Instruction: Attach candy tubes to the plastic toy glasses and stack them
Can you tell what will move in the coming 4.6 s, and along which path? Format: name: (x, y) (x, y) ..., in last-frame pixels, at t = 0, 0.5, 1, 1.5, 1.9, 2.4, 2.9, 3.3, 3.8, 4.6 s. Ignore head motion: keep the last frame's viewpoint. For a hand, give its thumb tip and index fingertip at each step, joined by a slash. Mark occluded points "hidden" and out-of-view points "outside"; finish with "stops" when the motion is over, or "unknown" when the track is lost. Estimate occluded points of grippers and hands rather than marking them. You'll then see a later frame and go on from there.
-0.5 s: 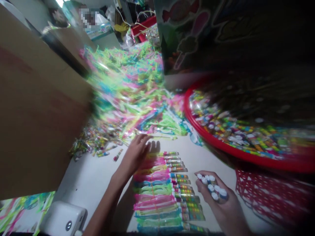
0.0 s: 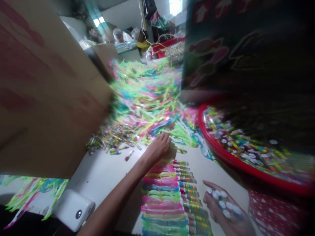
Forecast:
bunch of white-capped candy tubes: (224, 203) (219, 204) (212, 205) (205, 213) (201, 214) (193, 204) (188, 153) (181, 153) (192, 175) (210, 195)
yellow plastic toy glasses: (166, 147) (155, 152) (154, 183) (147, 203) (154, 186) (155, 177) (160, 157) stops
yellow plastic toy glasses: hidden hidden hidden hidden hidden hidden hidden hidden (153, 168) (145, 196)
left hand: (166, 145)/(168, 143) (156, 151)/(159, 154) (181, 196)/(164, 189) (177, 199)/(163, 200) (178, 189)/(166, 190) (178, 180)/(166, 181) (143, 151)/(145, 144) (144, 149)/(145, 151) (147, 158)/(145, 149) (168, 197)/(171, 188)

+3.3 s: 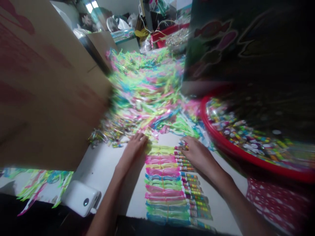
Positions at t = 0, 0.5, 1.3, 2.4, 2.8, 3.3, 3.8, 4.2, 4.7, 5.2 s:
bunch of white-capped candy tubes: (183, 145) (195, 164) (214, 182) (198, 194) (195, 193) (195, 179) (185, 139) (181, 138) (175, 159) (203, 158)
yellow plastic toy glasses: hidden (156, 158) (150, 184) (152, 183) (151, 182) (151, 172) (161, 146) stops
left hand: (146, 142)/(147, 143) (151, 149)/(148, 141) (172, 184)/(175, 176) (170, 188)/(175, 177) (167, 186)/(174, 177) (166, 175)/(169, 169) (138, 159)/(138, 151) (136, 157)/(138, 156) (162, 163)/(168, 157) (149, 132)/(147, 131)
right hand: (181, 146)/(178, 143) (180, 163)/(183, 155) (191, 175)/(190, 164) (191, 187)/(180, 173) (188, 187)/(180, 175) (183, 176)/(181, 167) (179, 140)/(180, 137) (177, 140)/(177, 141) (165, 160)/(166, 156) (187, 161)/(184, 161)

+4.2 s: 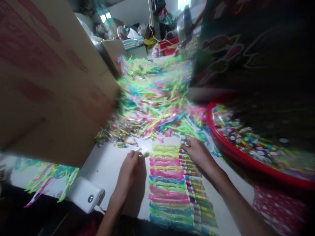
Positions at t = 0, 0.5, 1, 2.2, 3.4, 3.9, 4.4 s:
bunch of white-capped candy tubes: (186, 142) (181, 161) (208, 161) (234, 176) hidden (222, 188) (221, 188)
yellow plastic toy glasses: hidden hidden (150, 133) (163, 168) (159, 172) (164, 149) (172, 146)
left hand: (140, 158)/(142, 157) (167, 163)/(173, 158) (154, 134)/(152, 133) (168, 174)/(175, 161) (174, 172)/(178, 164) (170, 155)/(174, 155) (172, 168)/(172, 144)
right hand: (182, 144)/(182, 145) (171, 161)/(171, 158) (193, 163)/(189, 163) (199, 167)/(200, 166) unknown

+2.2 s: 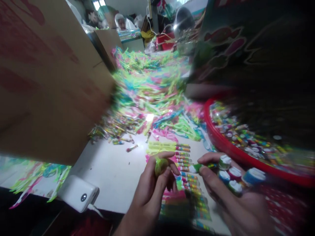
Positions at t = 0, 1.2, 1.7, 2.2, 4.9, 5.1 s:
bunch of white-capped candy tubes: (234, 174) hidden (218, 184) (217, 184) hidden (214, 183)
yellow plastic toy glasses: (162, 151) (162, 151) (162, 151) (162, 151) (92, 179) (86, 174)
yellow plastic toy glasses: (162, 147) (162, 147) (162, 147) (162, 147) (94, 173) (88, 168)
yellow plastic toy glasses: (162, 144) (162, 144) (162, 144) (162, 144) (95, 169) (90, 165)
yellow plastic toy glasses: (161, 166) (157, 169) (161, 146) (169, 143) (97, 166) (91, 161)
left hand: (167, 172)/(173, 159) (172, 170)/(176, 162) (168, 152)/(172, 152) (169, 165)/(170, 141) (95, 168)/(101, 156) (148, 213)/(145, 165)

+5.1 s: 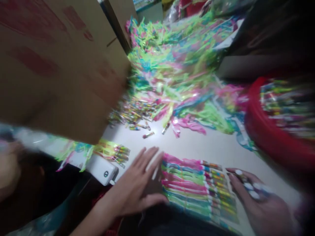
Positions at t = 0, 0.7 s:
bunch of white-capped candy tubes: (250, 186) (257, 189)
batch of multicolored toy glasses with candy tubes: (196, 187) (205, 187)
left hand: (166, 202)/(164, 154) (193, 198)/(201, 164)

